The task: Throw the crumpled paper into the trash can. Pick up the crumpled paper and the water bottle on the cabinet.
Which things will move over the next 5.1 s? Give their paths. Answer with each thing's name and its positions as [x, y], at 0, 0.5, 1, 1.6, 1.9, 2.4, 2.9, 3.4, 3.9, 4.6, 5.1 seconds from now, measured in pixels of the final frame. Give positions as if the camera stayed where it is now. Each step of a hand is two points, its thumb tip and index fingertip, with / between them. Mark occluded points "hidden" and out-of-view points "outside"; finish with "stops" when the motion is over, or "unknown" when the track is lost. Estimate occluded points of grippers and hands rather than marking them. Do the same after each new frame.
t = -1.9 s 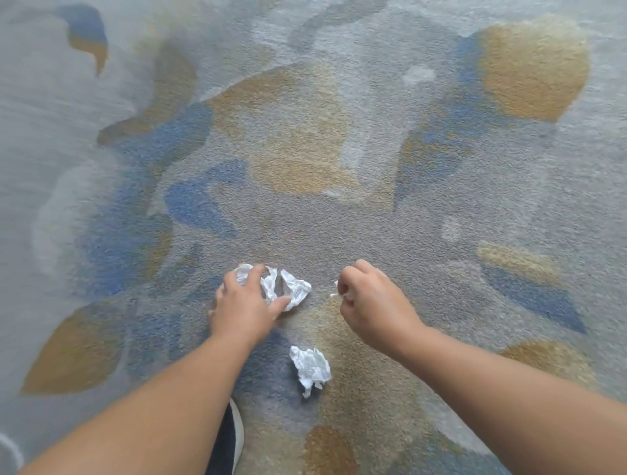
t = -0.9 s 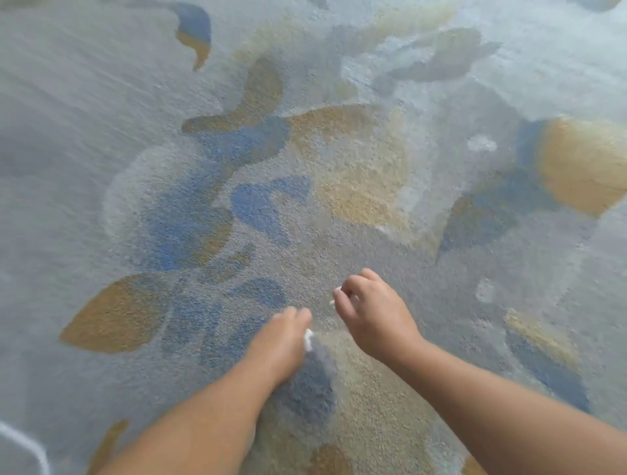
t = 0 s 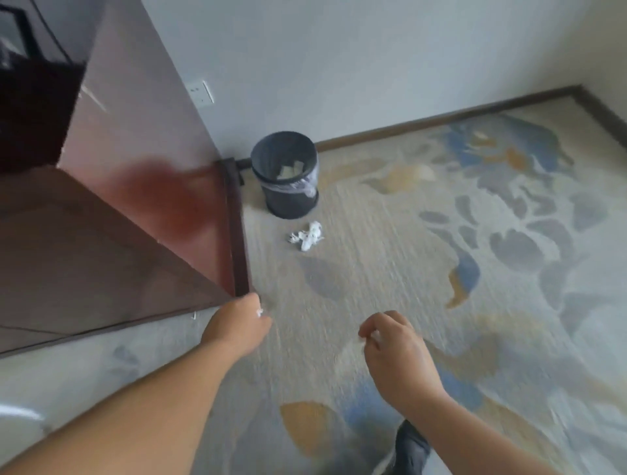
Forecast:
crumpled white paper: [374, 338] [363, 197] [324, 200] hidden hidden hidden hidden hidden hidden hidden hidden
crumpled white paper: [260, 312] [292, 218] [293, 213] hidden hidden hidden hidden hidden hidden hidden hidden
crumpled white paper: [308, 236] [308, 236] [308, 236] [312, 233] [313, 236] [280, 175] [290, 158] hidden hidden hidden hidden
left hand: [261, 312]/[255, 318] [290, 222]/[294, 223] [289, 221]/[293, 215] [309, 243]/[305, 226] [308, 238]/[309, 235] [286, 173]/[291, 163] [286, 158]/[279, 147] [266, 118]/[259, 111] outside outside unknown
right hand: [374, 333]/[359, 332] [362, 193]/[352, 198] [324, 197]/[317, 199] [322, 229]/[305, 224] [317, 229]/[308, 228] [281, 173]/[279, 161] [296, 152]/[283, 142] [282, 106]/[273, 99] outside outside outside

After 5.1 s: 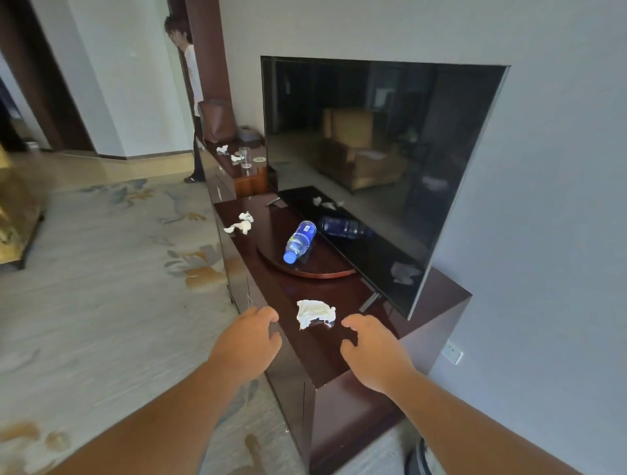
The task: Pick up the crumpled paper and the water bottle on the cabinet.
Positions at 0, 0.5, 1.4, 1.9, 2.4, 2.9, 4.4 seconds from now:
crumpled white tissue: [315, 313] [313, 312] [314, 309] [326, 279] [328, 272] [333, 291] [258, 234]
short water bottle with blue and green label: [300, 241] [300, 241] [300, 241] [300, 241] [300, 241] [298, 241] [203, 174]
left hand: [274, 327]/[278, 312] [282, 292]/[285, 284] [273, 262]/[278, 258] [273, 228]/[282, 217] [283, 227]/[306, 219] [297, 237]/[314, 241] [210, 182]/[207, 173]
right hand: [343, 333]/[340, 313] [318, 303]/[317, 295] [317, 294]/[304, 286] [312, 253]/[315, 259] [312, 244]/[306, 244] [319, 259]/[313, 259] [233, 211]/[239, 207]

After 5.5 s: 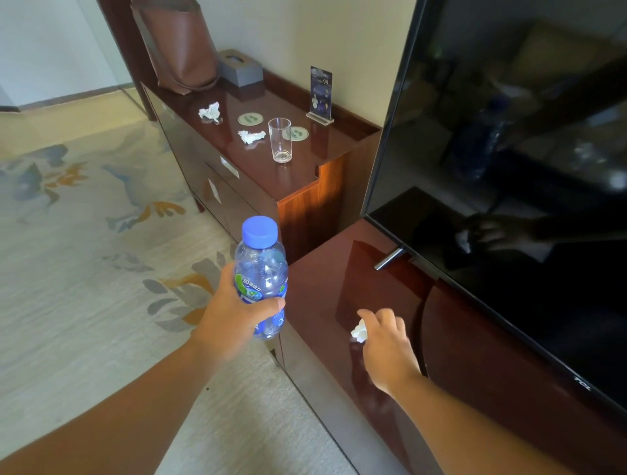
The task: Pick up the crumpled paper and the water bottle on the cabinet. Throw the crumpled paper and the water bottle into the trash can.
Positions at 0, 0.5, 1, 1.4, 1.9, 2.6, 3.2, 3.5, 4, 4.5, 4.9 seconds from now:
short water bottle with blue and green label: [262, 280] [268, 280] [360, 301] outside hidden outside outside outside stops
small crumpled white tissue: [360, 332] [359, 330] [464, 359] outside hidden outside outside hidden hidden hidden hidden
left hand: [285, 306]/[264, 266] [288, 306]/[268, 268] [405, 356]/[375, 290] outside unknown
right hand: [368, 344]/[360, 308] [365, 332]/[356, 326] [447, 331]/[472, 384] outside unknown

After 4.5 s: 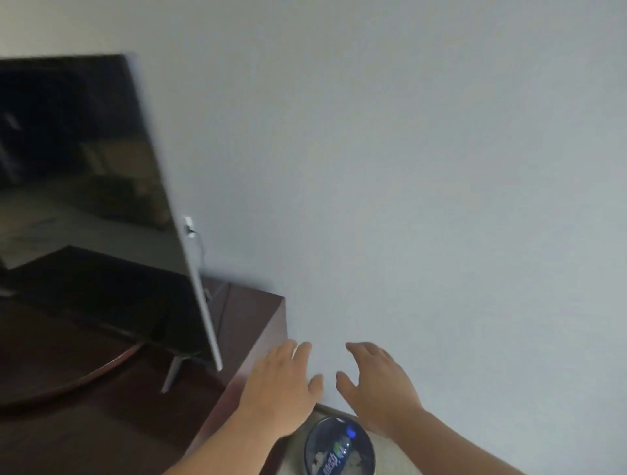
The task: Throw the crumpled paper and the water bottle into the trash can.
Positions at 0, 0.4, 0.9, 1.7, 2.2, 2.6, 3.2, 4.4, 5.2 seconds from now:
left hand: [320, 368]/[312, 339] outside unknown
right hand: [337, 367]/[345, 334] outside unknown

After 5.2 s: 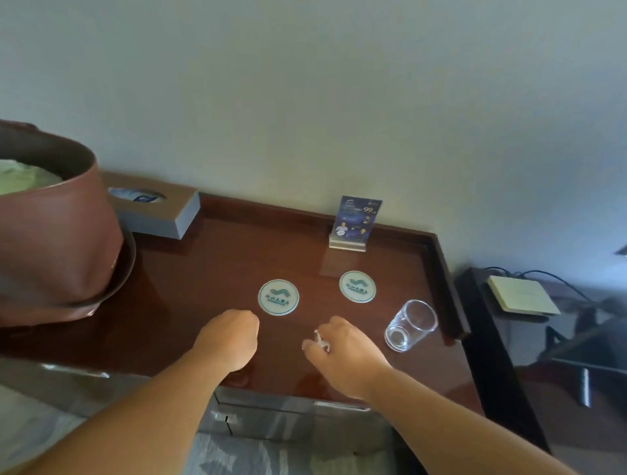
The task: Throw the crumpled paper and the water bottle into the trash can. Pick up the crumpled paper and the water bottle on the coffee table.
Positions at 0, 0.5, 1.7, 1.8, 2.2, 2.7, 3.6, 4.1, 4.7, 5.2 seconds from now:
left hand: [236, 332]/[246, 342] [422, 450]/[452, 456] unknown
right hand: [306, 338]/[318, 354] outside unknown

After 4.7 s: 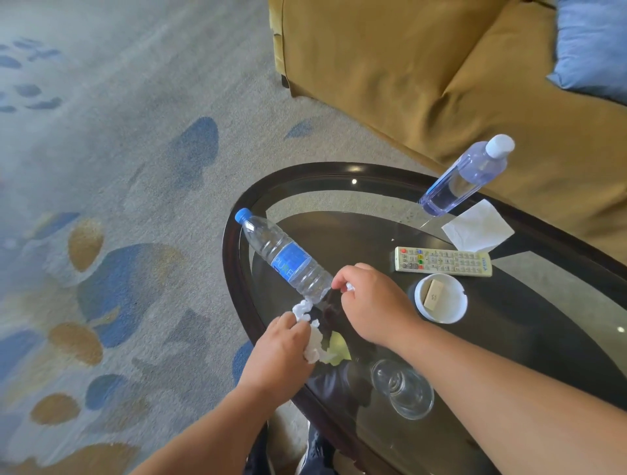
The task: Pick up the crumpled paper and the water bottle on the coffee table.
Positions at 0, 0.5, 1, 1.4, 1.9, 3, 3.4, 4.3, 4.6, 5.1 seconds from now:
twisted white paper: [350, 287] [328, 272] [310, 260] hidden hidden hidden hidden hidden hidden hidden
large crumpled white tissue: [310, 334] [279, 313] [244, 304] [235, 294] [217, 292] hidden hidden hidden hidden hidden
left hand: [306, 351]/[301, 347] [270, 311]/[273, 304] [239, 303]/[247, 290] [245, 284]/[231, 294] [223, 278]/[208, 299] unknown
right hand: [350, 286]/[334, 286] [328, 271]/[318, 272] [299, 260]/[306, 246] [262, 269]/[293, 238] [261, 270]/[290, 242] unknown

